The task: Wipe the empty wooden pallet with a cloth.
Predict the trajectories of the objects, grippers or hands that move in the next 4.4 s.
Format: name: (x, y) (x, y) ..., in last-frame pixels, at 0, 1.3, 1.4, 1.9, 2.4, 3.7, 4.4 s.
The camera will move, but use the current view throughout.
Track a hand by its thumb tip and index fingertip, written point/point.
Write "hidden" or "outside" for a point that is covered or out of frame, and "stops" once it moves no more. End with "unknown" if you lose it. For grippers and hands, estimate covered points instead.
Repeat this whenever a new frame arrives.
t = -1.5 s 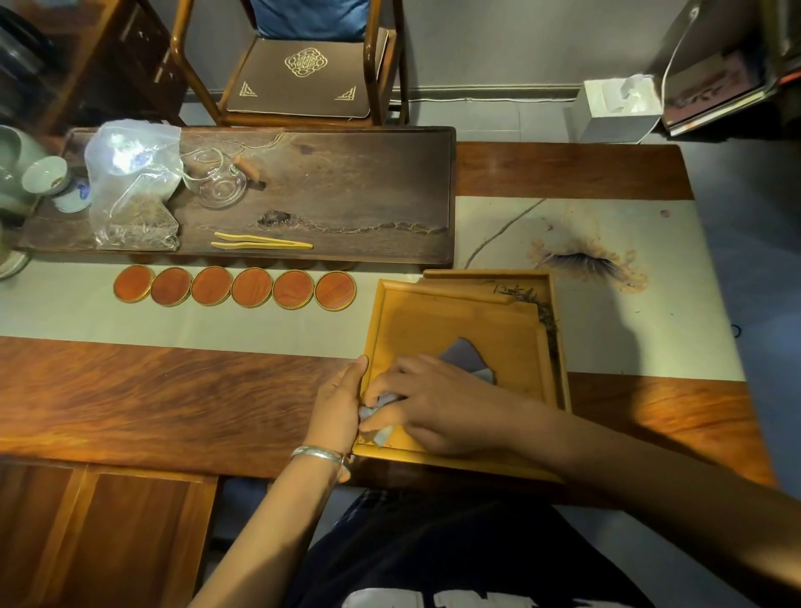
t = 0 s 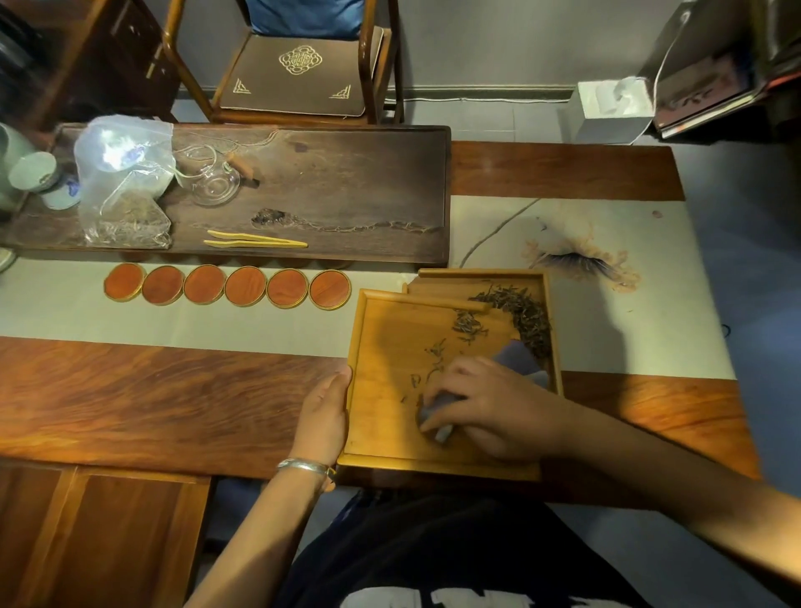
square bamboo tray: (438, 382) (421, 385) (430, 384) (440, 402) (444, 402) (429, 406) (420, 384)
folded blue-gray cloth: (486, 386) (445, 417) (416, 445) (434, 355) (412, 341) (496, 348) (495, 408)
left hand: (347, 365)/(367, 375) (331, 374)/(349, 389) (335, 373)/(354, 390) (345, 383)/(356, 415) (350, 383)/(361, 416) (337, 384)/(337, 420) (330, 364)/(331, 404)
right hand: (459, 420)/(422, 421) (457, 432)/(430, 418) (425, 456)/(395, 437) (439, 372)/(426, 349) (413, 340)/(403, 319) (494, 342)/(484, 327) (500, 413)/(487, 405)

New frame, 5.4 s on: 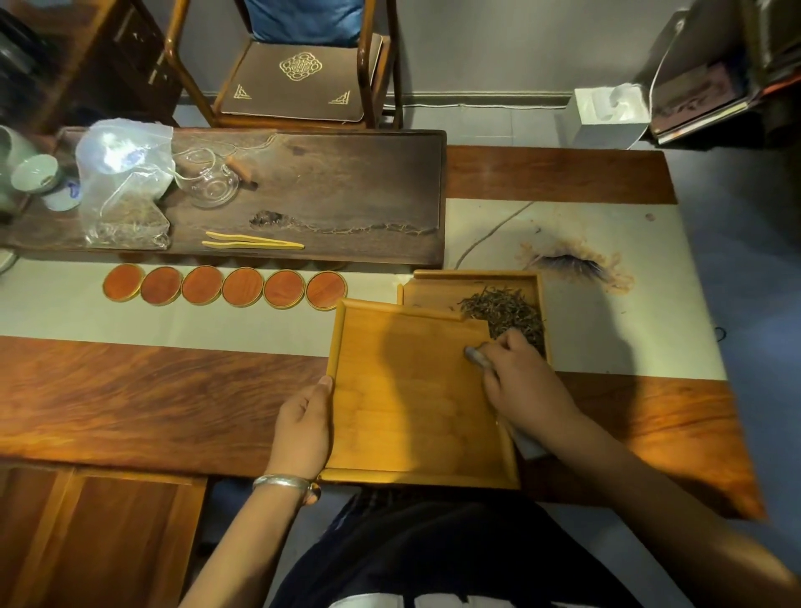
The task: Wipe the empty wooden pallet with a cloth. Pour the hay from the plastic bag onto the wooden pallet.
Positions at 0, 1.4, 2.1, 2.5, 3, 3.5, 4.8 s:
square bamboo tray: (418, 395) (362, 373) (371, 357) (379, 347) (353, 351) (251, 402) (272, 380)
folded blue-gray cloth: (486, 367) (400, 228) (390, 248) (389, 241) stops
left hand: (325, 376)/(321, 414) (264, 377)/(293, 393) (275, 364)/(304, 367) (282, 355)/(307, 368) (249, 347)/(273, 366) (173, 405)/(148, 424) (135, 311)/(125, 311)
right hand: (483, 359)/(477, 348) (393, 228)/(386, 232) (396, 224)/(395, 218) (408, 214)/(408, 211) (412, 336)/(407, 329) (310, 403)/(310, 411) (290, 326)/(288, 334)

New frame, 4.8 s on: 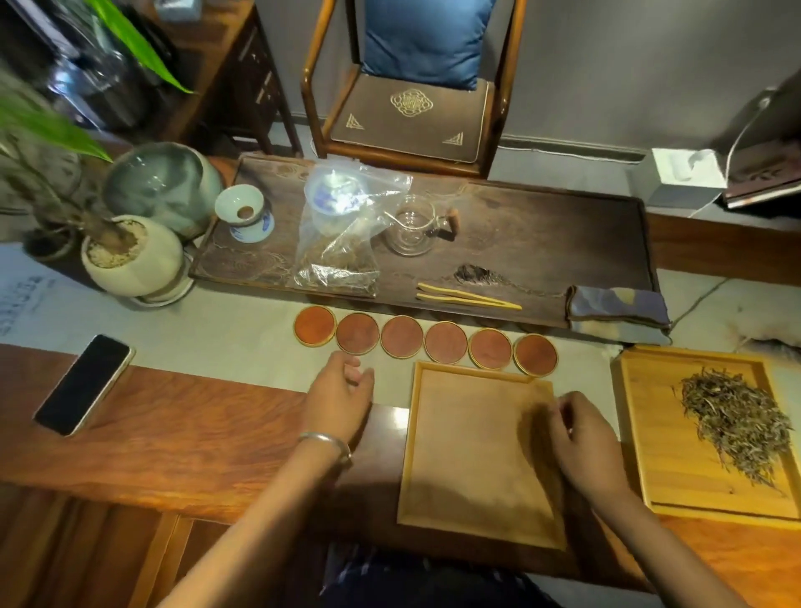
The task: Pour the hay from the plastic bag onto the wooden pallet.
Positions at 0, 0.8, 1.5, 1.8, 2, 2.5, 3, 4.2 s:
clear plastic zip bag: (345, 227) (347, 230) (494, 463) (503, 470) (501, 467) (507, 494) (517, 495) (510, 456)
bunch of dried hay-like tea leaves: (338, 267) (341, 284) (472, 510) (481, 518) (485, 510) (501, 544) (504, 543) (497, 444)
left hand: (370, 370)/(360, 368) (331, 260)/(325, 243) (464, 505)/(467, 485) (478, 501)/(486, 479) (476, 477)/(440, 409) (526, 437)/(520, 472) (514, 447)/(528, 482) (473, 425)/(472, 463)
right hand: (549, 403)/(549, 412) (367, 258)/(365, 265) (554, 464)/(573, 432) (558, 415)/(551, 405) (551, 424)/(556, 439) (536, 462)/(529, 471) (531, 451)/(523, 470) (504, 532)/(521, 440)

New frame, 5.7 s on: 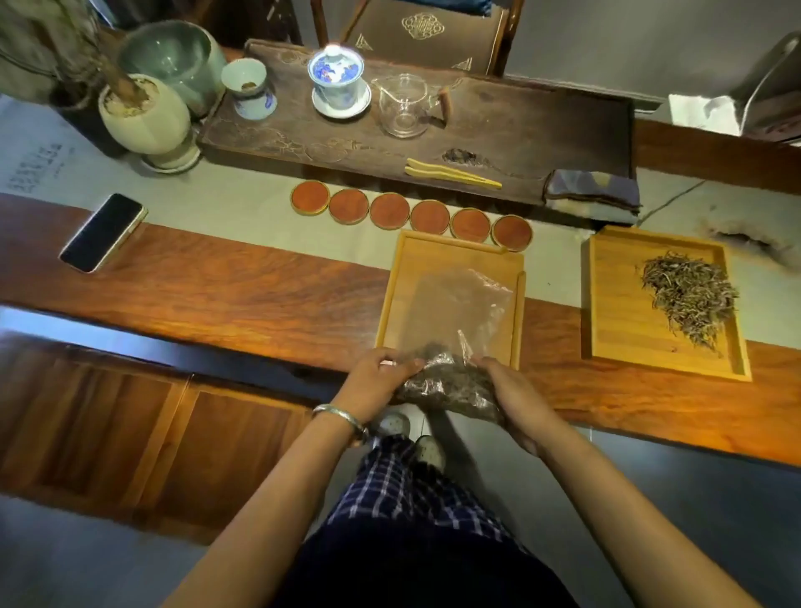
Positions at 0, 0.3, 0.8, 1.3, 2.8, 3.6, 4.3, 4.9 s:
clear plastic zip bag: (454, 341) (444, 339) (442, 325) (454, 300) (465, 241) (474, 233) (463, 280) (327, 224)
bunch of dried hay-like tea leaves: (448, 384) (438, 369) (439, 334) (448, 318) (440, 316) stops
left hand: (421, 359)/(413, 361) (419, 345)/(413, 353) (420, 324)/(412, 339) (410, 314)/(411, 279) (435, 233)/(432, 226) (425, 257)/(426, 242) (395, 254)/(418, 248) (280, 224)/(266, 201)
right hand: (472, 357)/(455, 372) (476, 356)/(471, 379) (481, 344)/(487, 335) (480, 333)/(503, 290) (528, 218)/(525, 224) (548, 208)/(541, 214) (603, 244)/(547, 269) (363, 210)/(371, 201)

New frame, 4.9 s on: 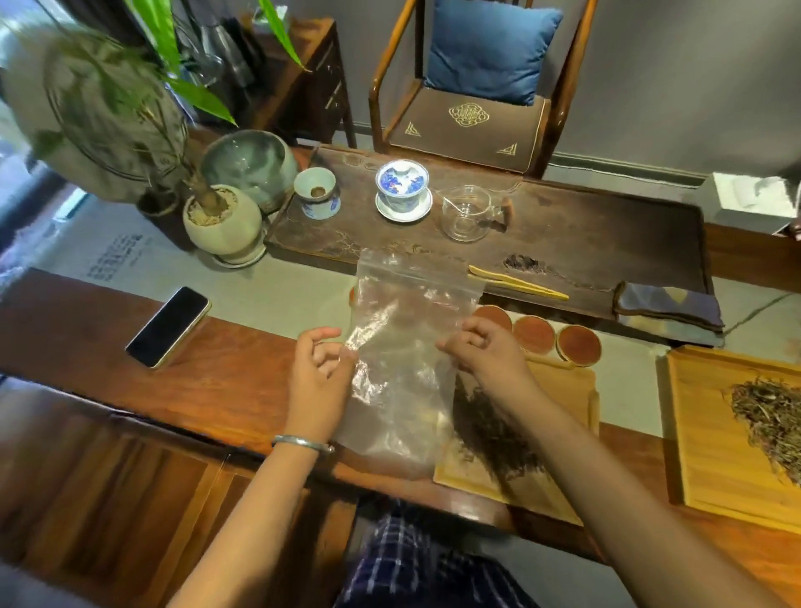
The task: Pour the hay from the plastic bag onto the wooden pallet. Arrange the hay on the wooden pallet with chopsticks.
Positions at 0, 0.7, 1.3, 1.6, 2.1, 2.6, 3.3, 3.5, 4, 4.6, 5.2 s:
clear plastic zip bag: (400, 357) (375, 300) stops
bamboo tongs (chopsticks): (517, 282) (517, 282) (511, 282) (503, 280) (543, 432) (527, 452) (528, 423) (511, 438) (506, 452) (511, 473) (502, 477)
bunch of dried hay-like tea leaves: (498, 432) (498, 432) (498, 432) (498, 432) (498, 432) (506, 422) (509, 418) (511, 418) (512, 423) stops
left hand: (352, 354)/(342, 333) (346, 298)/(337, 303) (376, 314)/(371, 305) (424, 374)/(420, 369) (443, 439)/(443, 437) (431, 437)/(434, 438) (435, 441)/(441, 442) (434, 441)/(440, 445) (438, 443)/(440, 452) stops
right hand: (438, 344)/(446, 333) (405, 278)/(417, 295) (517, 297)/(526, 269) (511, 287)/(517, 280) (547, 454)/(551, 442) (533, 473)/(538, 469) (534, 442)/(544, 439) (518, 456)/(526, 454) (513, 471)/(522, 468) (518, 497)/(524, 490) (507, 500)/(512, 493)

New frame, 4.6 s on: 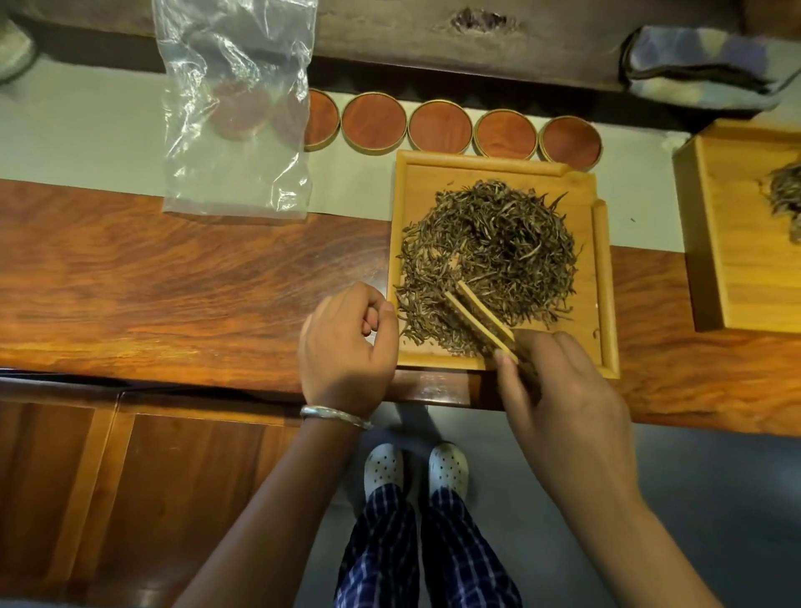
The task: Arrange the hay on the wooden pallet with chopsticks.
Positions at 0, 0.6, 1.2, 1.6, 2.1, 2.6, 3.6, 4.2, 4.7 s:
bamboo tongs (chopsticks): (492, 327) (479, 335) (517, 354) (535, 342) (585, 305) (563, 275) (551, 323) (552, 369) (551, 376)
left hand: (381, 305)/(381, 321) (382, 303)/(384, 318) (373, 301)/(381, 303) stops
right hand: (505, 358)/(513, 348) (489, 365)/(496, 355) (522, 385)/(531, 373) (541, 374)/(550, 360) (589, 327)/(603, 320) (569, 298)/(579, 288) (563, 345)/(570, 330) (560, 402)/(568, 381) (555, 406)/(567, 393)

